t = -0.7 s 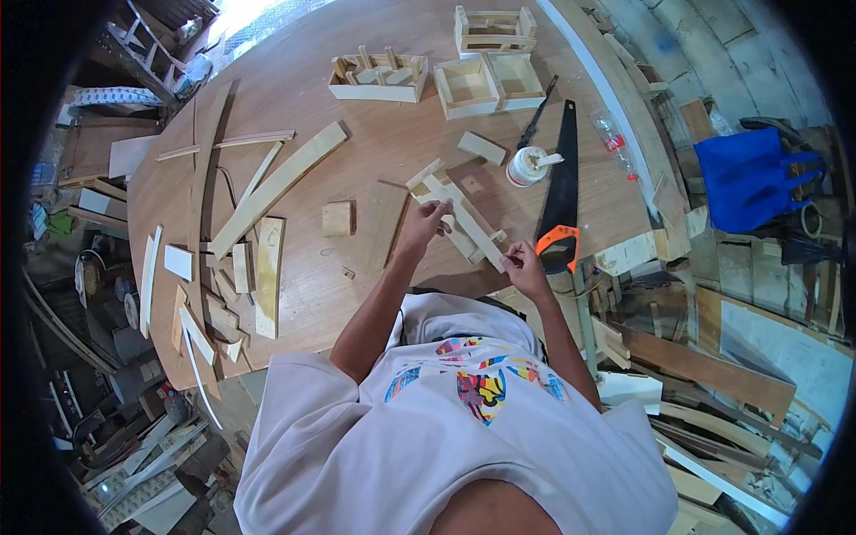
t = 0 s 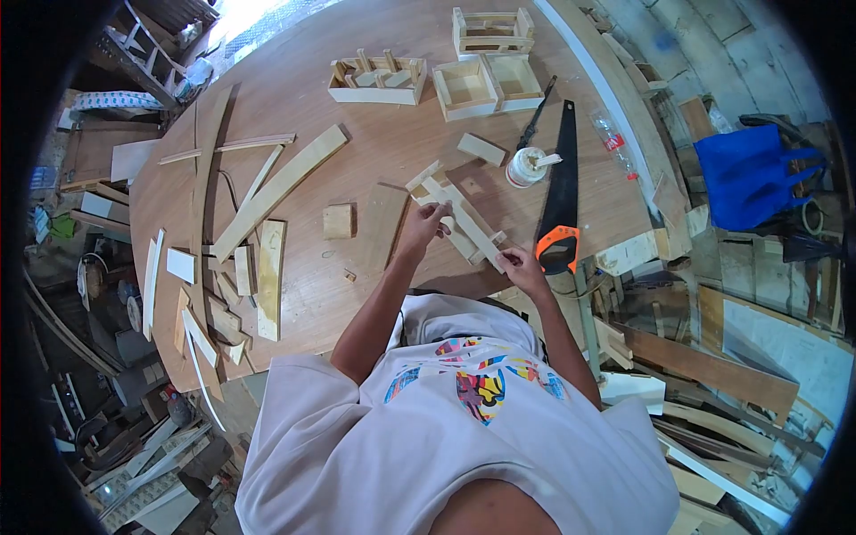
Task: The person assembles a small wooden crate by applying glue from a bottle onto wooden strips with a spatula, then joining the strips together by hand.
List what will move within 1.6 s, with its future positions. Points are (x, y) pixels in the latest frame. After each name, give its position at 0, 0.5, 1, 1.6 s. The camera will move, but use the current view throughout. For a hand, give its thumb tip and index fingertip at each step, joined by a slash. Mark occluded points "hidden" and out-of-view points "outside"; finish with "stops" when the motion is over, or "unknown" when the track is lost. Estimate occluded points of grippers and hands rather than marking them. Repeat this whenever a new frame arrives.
flat pale wooden strip: (468, 223) (463, 228) (447, 267) (441, 293)
left hand: (445, 202)/(450, 212) (444, 214)/(442, 233) (472, 272)/(458, 269) (462, 293)/(446, 290)
right hand: (497, 257)/(499, 256) (508, 257)/(504, 258) (503, 281)/(500, 280) (551, 273)/(551, 282)

